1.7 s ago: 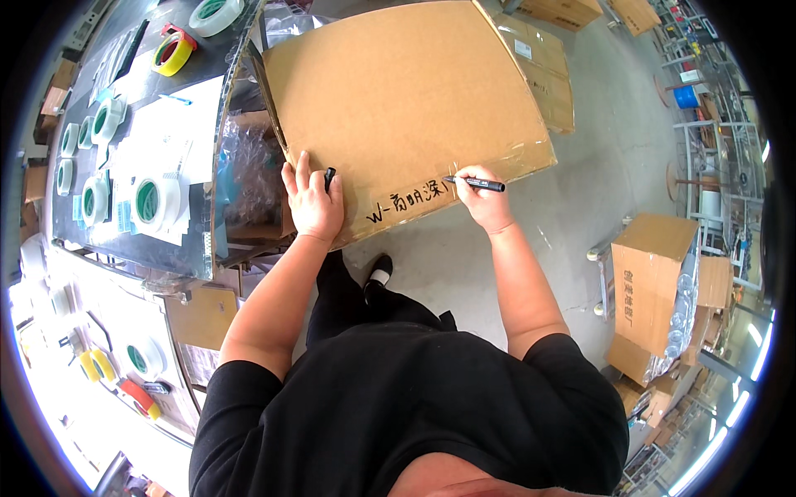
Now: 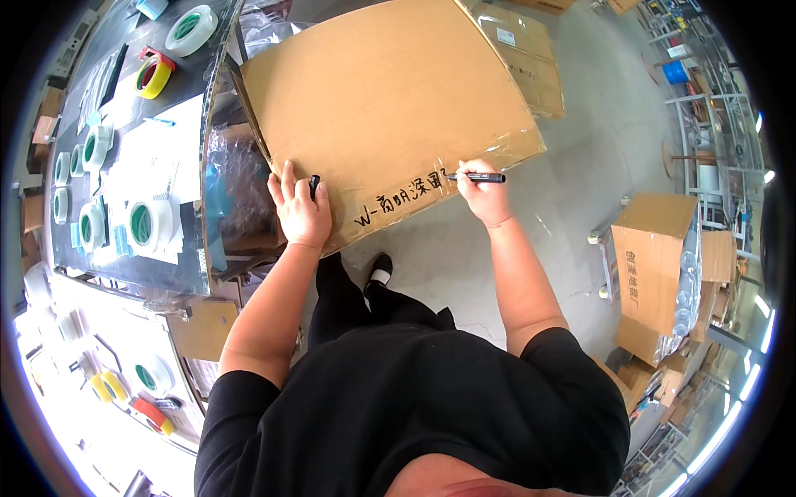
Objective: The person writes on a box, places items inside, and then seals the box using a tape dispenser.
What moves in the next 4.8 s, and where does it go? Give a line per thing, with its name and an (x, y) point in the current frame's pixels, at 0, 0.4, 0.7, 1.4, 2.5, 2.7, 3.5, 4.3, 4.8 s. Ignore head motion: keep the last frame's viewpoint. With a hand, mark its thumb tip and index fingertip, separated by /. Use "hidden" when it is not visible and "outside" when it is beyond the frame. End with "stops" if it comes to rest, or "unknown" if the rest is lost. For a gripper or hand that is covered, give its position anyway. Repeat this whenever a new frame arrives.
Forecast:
black marker pen: (479, 178) (478, 173) (482, 172) (498, 166) (502, 162) (499, 170) (495, 163) (498, 166) (508, 164)
right hand: (458, 176)/(460, 174) (458, 171)/(460, 167) (464, 171)/(467, 169) (480, 164)/(482, 164) (483, 163)/(485, 162) (480, 170)/(483, 170) (476, 162)/(478, 162) (483, 162)/(485, 165) (492, 159)/(492, 157)

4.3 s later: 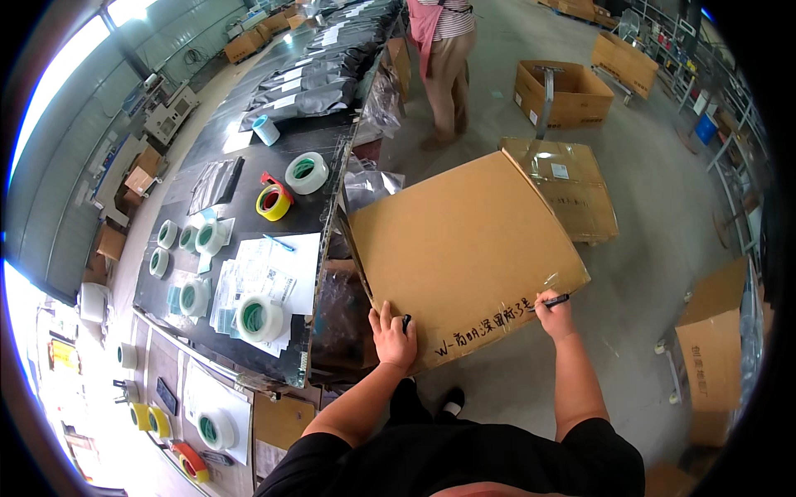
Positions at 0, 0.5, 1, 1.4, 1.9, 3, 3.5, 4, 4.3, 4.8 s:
black marker pen: (551, 302) (560, 298) (571, 281) (567, 287) (564, 292) (533, 261) (537, 259) (540, 258) (542, 258) (547, 254)
right hand: (539, 300)/(541, 302) (546, 297)/(547, 295) (559, 281)/(558, 280) (552, 292)/(552, 290) (548, 298)/(550, 297) (517, 272)/(518, 270) (522, 268)/(523, 266) (528, 263)/(529, 262) stops

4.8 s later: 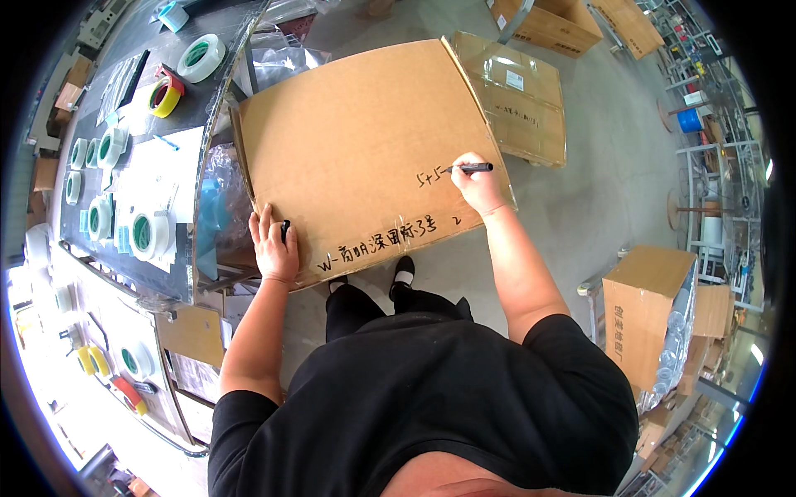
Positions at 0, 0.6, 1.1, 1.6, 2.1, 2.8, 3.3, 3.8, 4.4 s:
large cardboard box: (369, 158) (369, 158) (369, 158) (369, 158) (369, 158) (369, 158) (369, 158) (370, 154) (465, 264)
black marker pen: (471, 168) (477, 165) (483, 163) (436, 206) (372, 245) (277, 213) (169, 127) (178, 114) (178, 114)
black marker cap: (285, 229) (284, 230) (284, 231) (318, 232) (321, 249) (274, 215) (159, 135) (165, 126) (165, 126)
left hand: (291, 230)/(282, 227) (291, 231)/(282, 227) (292, 230)/(282, 227) (331, 239)/(320, 225) (338, 255)/(326, 231) (278, 226)/(271, 219) (166, 141)/(164, 130) (252, 183)/(267, 192) (381, 239)/(358, 223)
right hand: (452, 170)/(454, 170) (462, 166)/(463, 167) (465, 164)/(466, 164) (419, 201)/(416, 194) (364, 228)/(362, 220) (301, 193)/(300, 193) (433, 155)/(452, 143) (489, 140)/(502, 152) (531, 347)/(531, 334)

